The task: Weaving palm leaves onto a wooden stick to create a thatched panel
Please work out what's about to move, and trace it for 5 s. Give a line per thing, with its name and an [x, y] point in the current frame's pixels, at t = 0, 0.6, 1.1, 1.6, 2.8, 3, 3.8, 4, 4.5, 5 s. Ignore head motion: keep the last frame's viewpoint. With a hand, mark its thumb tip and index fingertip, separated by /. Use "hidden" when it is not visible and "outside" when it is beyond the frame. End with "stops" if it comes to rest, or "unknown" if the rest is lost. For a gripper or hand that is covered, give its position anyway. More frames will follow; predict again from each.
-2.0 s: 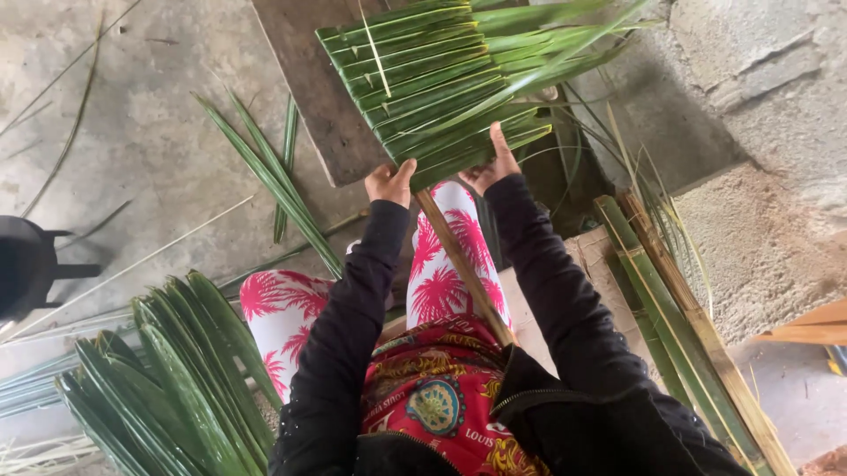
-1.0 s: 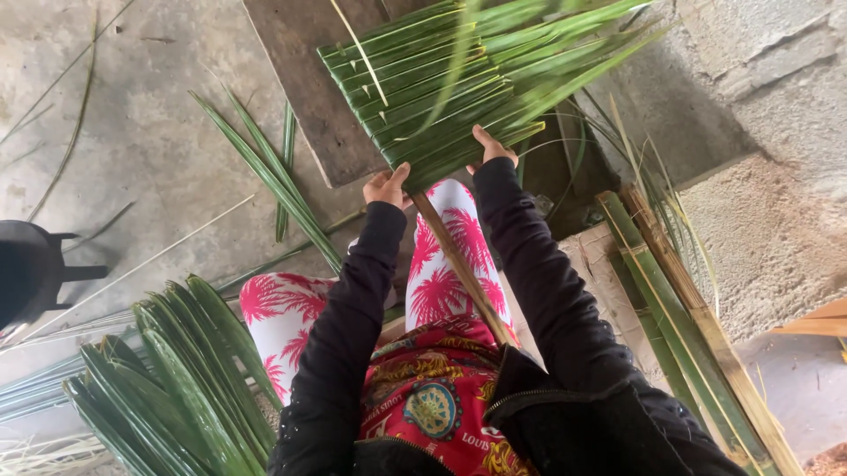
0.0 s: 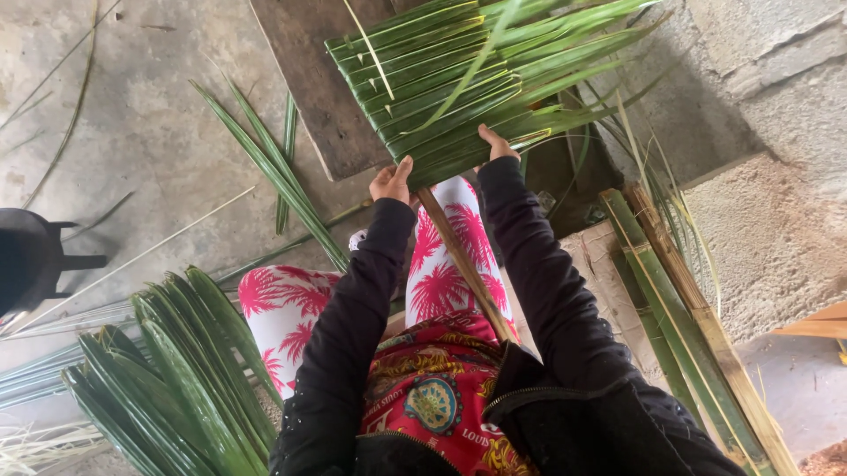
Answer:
folded green palm leaf: [463, 153] [463, 152] [465, 147] [466, 149] [469, 168] [469, 166] [470, 173] [469, 169] [467, 150] [466, 146]
left hand: [411, 155]/[405, 167] [412, 156]/[403, 164] [412, 155]/[405, 165] [412, 153]/[406, 159] [394, 154]/[397, 163] [392, 155]/[393, 166] [400, 155]/[403, 157] [398, 150]/[400, 158] stops
right hand: [475, 113]/[493, 133] [485, 120]/[484, 133] [485, 107]/[493, 138] [489, 112]/[506, 149] [498, 130]/[510, 165] [503, 130]/[513, 165] [507, 139]/[518, 176] [505, 141]/[520, 176] [500, 109]/[520, 140] [503, 109]/[518, 141]

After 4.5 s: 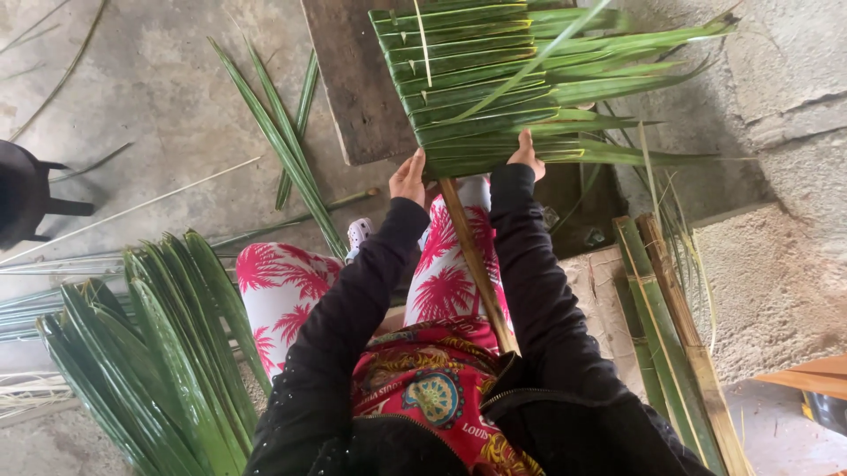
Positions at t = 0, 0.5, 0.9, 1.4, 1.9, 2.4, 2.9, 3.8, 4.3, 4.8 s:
left hand: [425, 143]/[424, 149] [424, 142]/[421, 147] [430, 137]/[427, 149] [426, 137]/[424, 143] [421, 135]/[417, 140] [421, 136]/[418, 143] [422, 136]/[420, 144] [364, 160]/[372, 160] [364, 159]/[361, 173] [348, 161]/[361, 168]
right hand: [527, 120]/[539, 153] [530, 120]/[537, 154] [525, 107]/[535, 139] [509, 114]/[507, 124] [489, 113]/[501, 143] [487, 126]/[478, 139] [442, 138]/[447, 167] [442, 143]/[452, 174] [437, 138]/[453, 166] [438, 142]/[449, 166]

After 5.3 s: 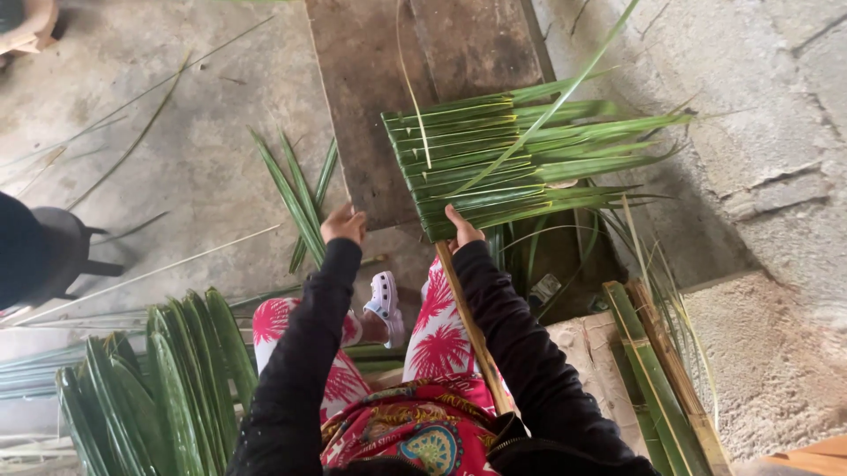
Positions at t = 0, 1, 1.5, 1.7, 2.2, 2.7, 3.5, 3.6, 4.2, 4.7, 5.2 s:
thin pale stitching strip: [417, 112] [399, 97] [412, 149] [417, 149] [405, 151] [433, 156] [458, 152] [467, 156] [583, 215] [483, 134] [584, 198]
left hand: [363, 212]/[351, 202] [418, 151]/[415, 149] [430, 192]/[430, 190] [433, 195]/[430, 194] [429, 195]/[426, 196] [435, 205]/[429, 206] [419, 197]/[416, 201] [431, 208]/[434, 203] [424, 227]/[427, 210] [442, 222]/[442, 217] [437, 222]/[440, 221]
right hand: [444, 206]/[460, 229] [439, 201]/[454, 225] [442, 202]/[455, 225] [437, 200]/[455, 223] [442, 205]/[458, 226] [436, 201]/[448, 214] [453, 187]/[463, 192] [449, 186]/[461, 191] [454, 178]/[462, 184] [448, 182]/[463, 195] [446, 186]/[462, 201]

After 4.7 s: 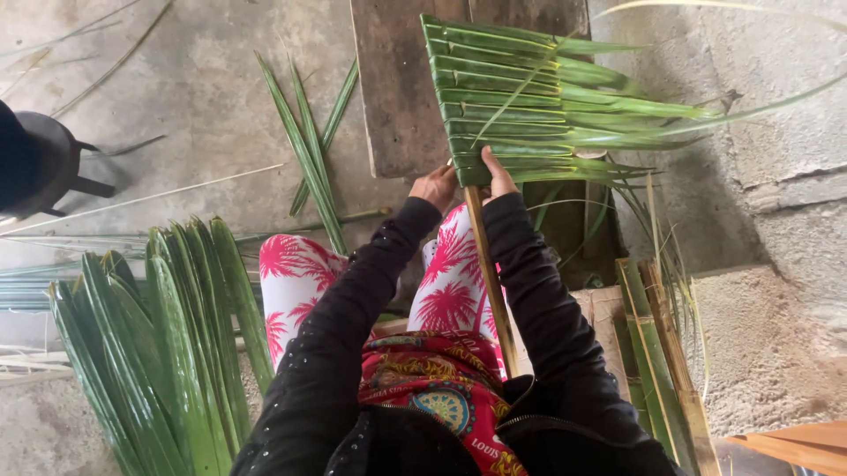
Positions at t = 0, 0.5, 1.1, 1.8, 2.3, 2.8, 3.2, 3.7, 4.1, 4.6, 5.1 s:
palm leaf panel on a wooden stick: [510, 106] [509, 110] [505, 115] [490, 119] [490, 121] [492, 125] [492, 125] [492, 129] stops
thin pale stitching strip: [523, 86] [621, 167] [619, 103] [502, 108] [477, 64] [457, 27] [463, 33] [456, 31] [454, 33] [466, 44] [459, 41]
folded green palm leaf: [527, 169] [525, 174] [521, 179] [511, 173] [507, 174] [507, 178] [506, 180] [504, 183] stops
left hand: [457, 178]/[458, 173] [455, 176]/[458, 176] [456, 178]/[457, 182] [469, 150]/[468, 150] unknown
right hand: [474, 134]/[484, 153] [472, 139]/[482, 159] [471, 149]/[475, 163] [471, 164]/[464, 180] [457, 160]/[481, 189] [457, 162]/[477, 188] [456, 161]/[475, 188] [453, 163]/[472, 189] [450, 165]/[469, 190] stops

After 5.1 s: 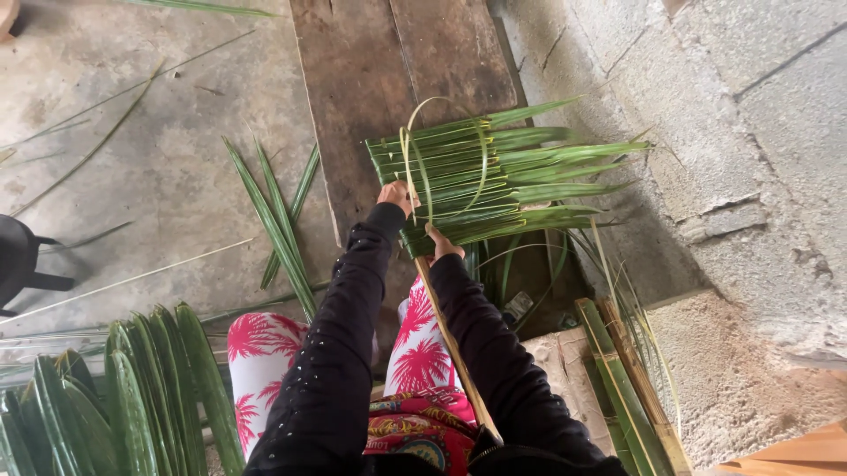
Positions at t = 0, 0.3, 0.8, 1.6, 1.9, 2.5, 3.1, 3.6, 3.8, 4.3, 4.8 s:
thin pale stitching strip: [417, 108] [414, 109] [410, 109] [417, 138] [407, 141] [402, 144] [393, 169] [395, 125] [378, 135] [401, 146] [387, 150]
left hand: [418, 200]/[415, 198] [402, 211]/[405, 194] [442, 233]/[433, 239] [443, 250]/[445, 249] [475, 280]/[480, 268] [484, 296]/[487, 295] [502, 323]/[498, 334] [463, 267]/[471, 259] [468, 283]/[468, 282] [464, 266]/[473, 248] [475, 306]/[477, 310]
right hand: [421, 220]/[442, 241] [428, 217]/[447, 240] [433, 211]/[447, 235] [436, 247]/[435, 234] [433, 213]/[461, 240] [424, 213]/[447, 238] [427, 211]/[456, 235] [422, 218]/[448, 242] [424, 217]/[450, 240] [427, 205]/[458, 233] [428, 204]/[458, 227]

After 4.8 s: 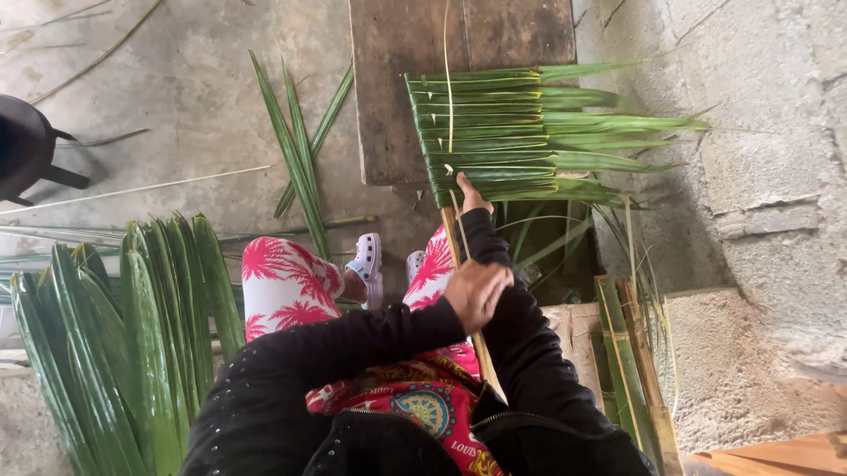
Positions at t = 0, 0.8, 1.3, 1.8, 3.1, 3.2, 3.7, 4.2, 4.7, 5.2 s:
palm leaf panel on a wooden stick: [487, 138] [493, 140] [508, 146] [508, 148] [519, 138] stops
thin pale stitching strip: [450, 93] [453, 83] [461, 52] stops
folded green palm leaf: [503, 192] [511, 193] [519, 202] [519, 202] [533, 193] stops
long green palm leaf: hidden hidden hidden hidden hidden hidden hidden [133, 361] [131, 354] [133, 341]
left hand: [505, 275]/[505, 279] [520, 307]/[525, 295] [418, 280]/[415, 276] [400, 273]/[399, 274] [258, 259]/[250, 254] [197, 277]/[183, 277] [138, 370]/[121, 376] [141, 384]/[121, 401] [146, 377]/[119, 396] [148, 373]/[141, 381]
right hand: [459, 165]/[483, 195] [463, 168]/[479, 192] [543, 175]/[512, 189] [564, 181]/[545, 191] [502, 221]/[500, 221] [503, 228]/[501, 219] stops

